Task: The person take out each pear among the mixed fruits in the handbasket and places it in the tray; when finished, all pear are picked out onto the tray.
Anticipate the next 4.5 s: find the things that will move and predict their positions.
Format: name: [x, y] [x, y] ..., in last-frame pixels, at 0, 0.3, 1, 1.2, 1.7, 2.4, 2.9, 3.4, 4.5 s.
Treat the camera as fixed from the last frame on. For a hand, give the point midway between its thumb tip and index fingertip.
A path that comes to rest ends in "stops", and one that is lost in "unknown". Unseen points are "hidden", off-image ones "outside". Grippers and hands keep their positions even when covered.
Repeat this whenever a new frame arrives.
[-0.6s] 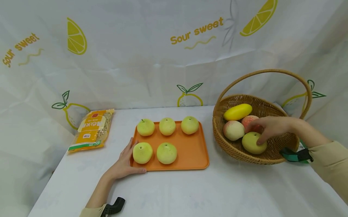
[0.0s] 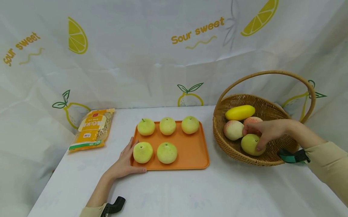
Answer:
yellow-green pear: [253, 145] [253, 145] [254, 144] [253, 142] [244, 135] [235, 130] [229, 133] [209, 148] [195, 153]
right hand: [257, 142] [257, 143] [256, 143] [253, 141] [246, 131] [238, 126] [233, 128] [212, 143] [198, 149]

